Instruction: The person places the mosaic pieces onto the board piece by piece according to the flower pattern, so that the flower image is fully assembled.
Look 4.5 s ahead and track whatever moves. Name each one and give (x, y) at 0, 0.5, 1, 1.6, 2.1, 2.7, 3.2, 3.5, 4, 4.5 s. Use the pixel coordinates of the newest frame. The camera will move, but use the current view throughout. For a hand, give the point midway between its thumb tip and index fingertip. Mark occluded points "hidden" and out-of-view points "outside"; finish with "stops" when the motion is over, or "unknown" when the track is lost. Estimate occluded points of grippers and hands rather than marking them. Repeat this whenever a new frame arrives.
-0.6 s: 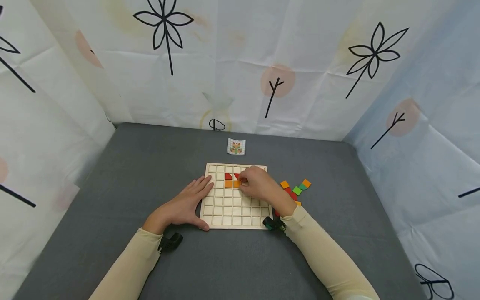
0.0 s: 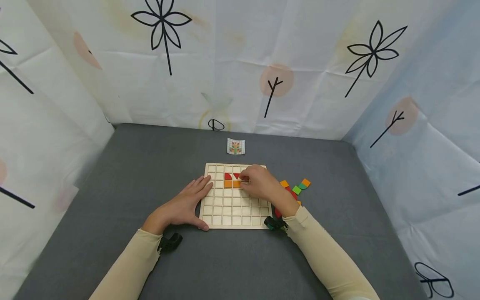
right hand: (240, 184) (245, 182) (251, 180) (263, 177) (275, 175) (283, 176) (287, 179) (287, 180) (286, 184) (284, 187)

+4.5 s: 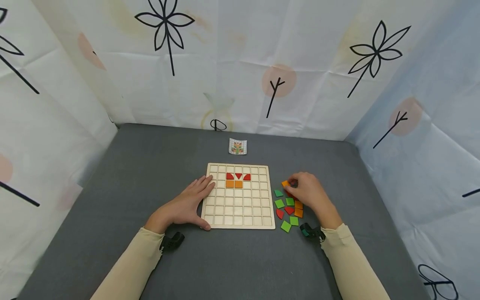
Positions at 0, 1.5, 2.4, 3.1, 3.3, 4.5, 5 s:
orange square tile: (286, 184) (277, 179) (262, 177) (256, 178) (254, 178) (248, 184) (247, 184)
right hand: (286, 187) (275, 181) (261, 179) (255, 180) (253, 180) (247, 184) (246, 185)

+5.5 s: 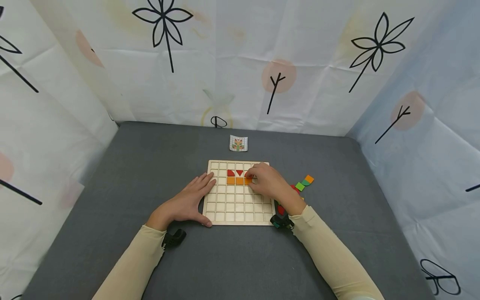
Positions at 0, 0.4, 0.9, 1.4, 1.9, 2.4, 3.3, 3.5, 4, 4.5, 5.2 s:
right hand: (247, 182) (250, 181) (262, 178) (271, 176) (285, 171) (297, 169) (309, 172) (311, 172) (312, 174) (309, 178) (309, 180)

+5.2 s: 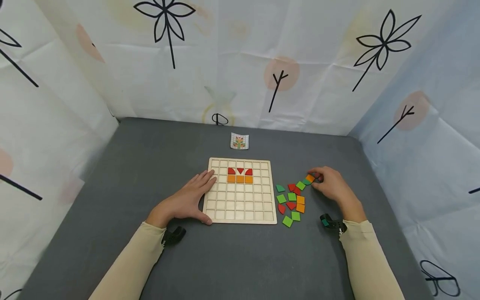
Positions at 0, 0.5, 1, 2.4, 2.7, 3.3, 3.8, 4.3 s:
orange square tile: (310, 178) (310, 179) (312, 180) (308, 175) (306, 174) (298, 174) (291, 173) (282, 175)
right hand: (311, 179) (310, 180) (313, 181) (311, 178) (307, 177) (300, 177) (293, 176) (284, 177)

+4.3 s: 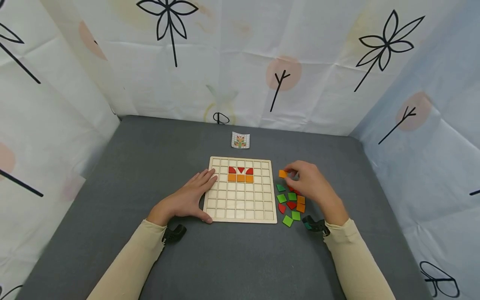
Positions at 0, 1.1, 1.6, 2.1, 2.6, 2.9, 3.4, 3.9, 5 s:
orange square tile: (283, 174) (257, 177) (250, 181) (243, 184) stops
right hand: (284, 177) (258, 179) (249, 182) (244, 185) (242, 189) (241, 188) (241, 188) (246, 186) (279, 175)

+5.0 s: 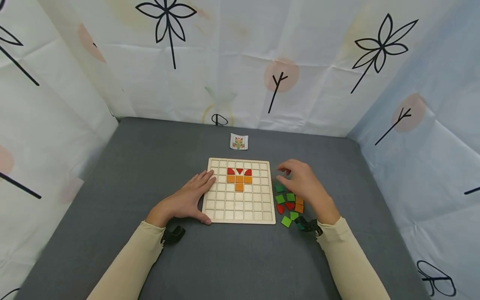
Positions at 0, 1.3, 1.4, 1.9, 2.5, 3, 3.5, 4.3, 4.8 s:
dark green rounded tile: (305, 183) (305, 183) (305, 183) (304, 182) (304, 181) (303, 179) (292, 178) (266, 183) (257, 186)
right hand: (277, 176) (308, 177) (308, 178) (307, 183) (305, 183) (305, 182) (293, 180) (266, 185) (256, 189)

